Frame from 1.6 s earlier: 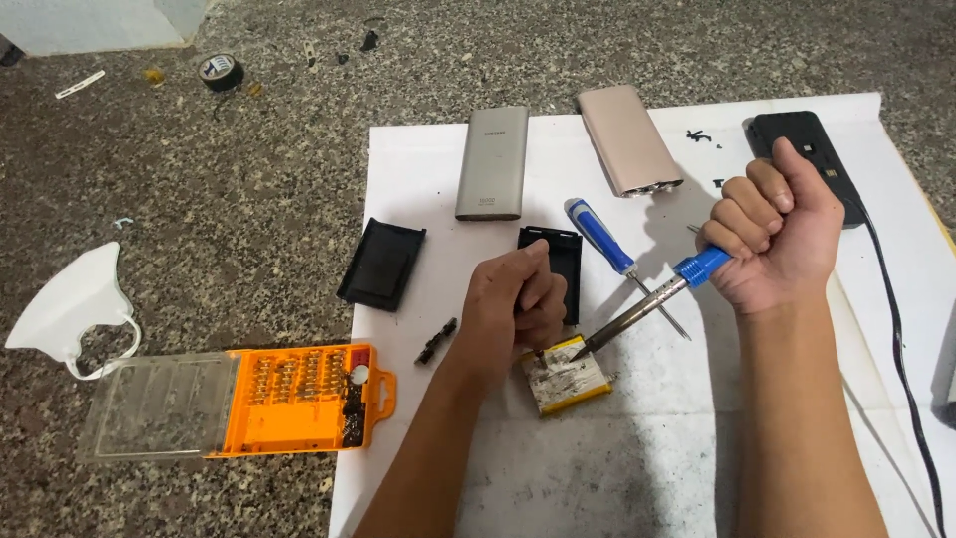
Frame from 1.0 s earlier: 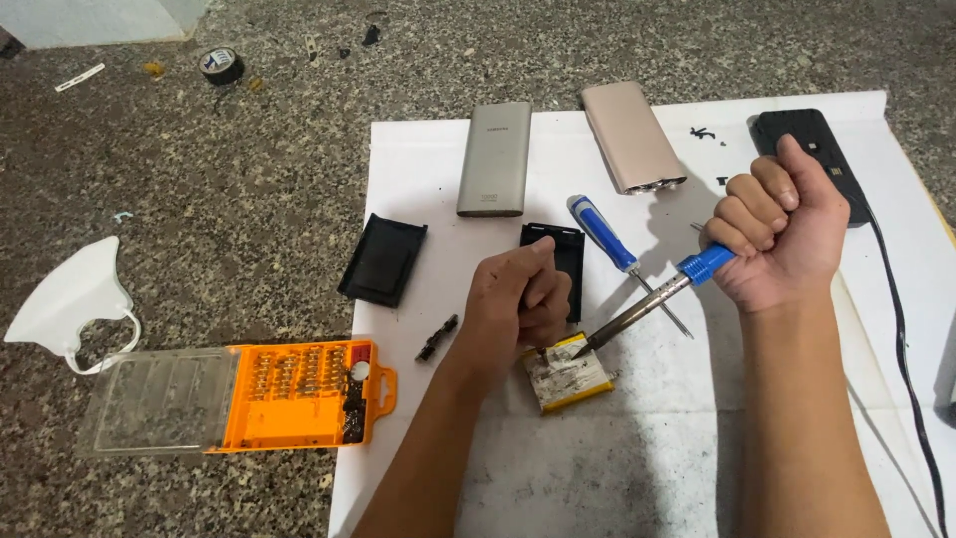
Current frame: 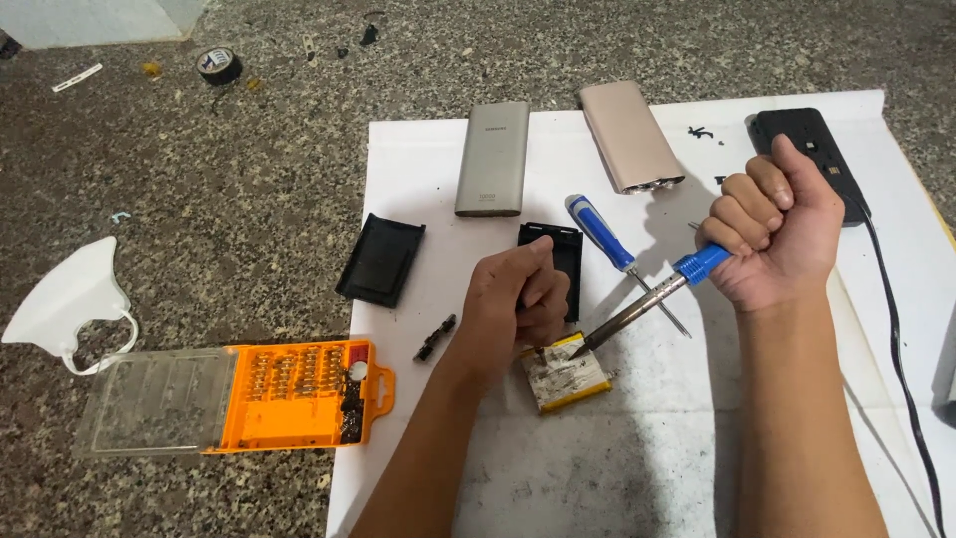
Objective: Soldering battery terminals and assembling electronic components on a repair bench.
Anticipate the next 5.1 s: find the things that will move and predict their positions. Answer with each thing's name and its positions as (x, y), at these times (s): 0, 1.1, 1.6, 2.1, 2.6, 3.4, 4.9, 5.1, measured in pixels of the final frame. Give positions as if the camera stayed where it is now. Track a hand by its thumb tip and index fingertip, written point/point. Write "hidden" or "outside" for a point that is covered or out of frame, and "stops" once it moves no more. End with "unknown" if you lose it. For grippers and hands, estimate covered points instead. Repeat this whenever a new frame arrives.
blue-handled soldering iron: (690, 269) (689, 268) (689, 269) (703, 269) (713, 274) stops
right hand: (778, 143)/(788, 208) (775, 142)/(785, 207) (775, 144)/(785, 207) (803, 137)/(807, 205) (858, 131)/(832, 209) (855, 136)/(846, 220) (844, 138)/(841, 218) (845, 137)/(841, 216)

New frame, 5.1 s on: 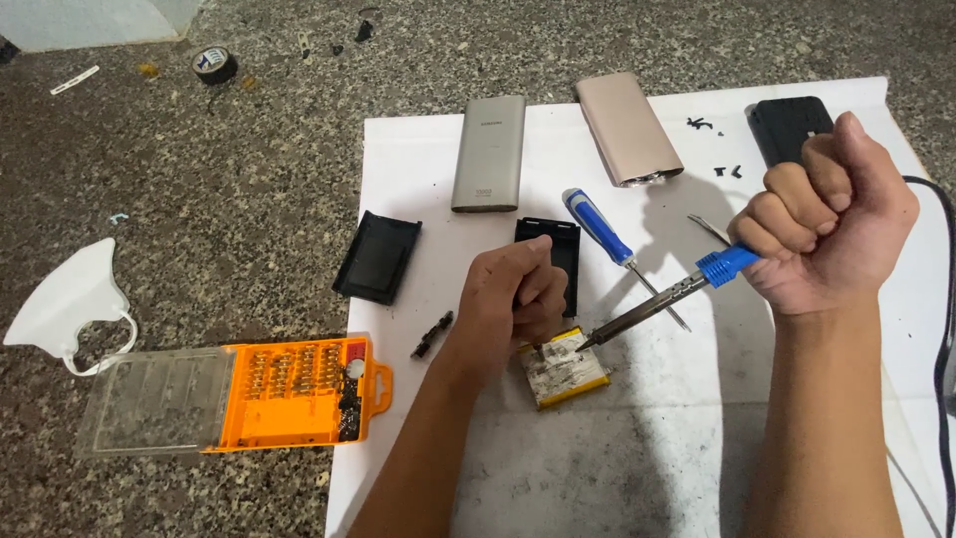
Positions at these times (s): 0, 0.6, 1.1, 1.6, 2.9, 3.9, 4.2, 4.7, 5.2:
left hand: (544, 246)/(523, 299) (546, 246)/(522, 298) (546, 246)/(525, 298) (545, 246)/(522, 297) (575, 297)/(522, 321) stops

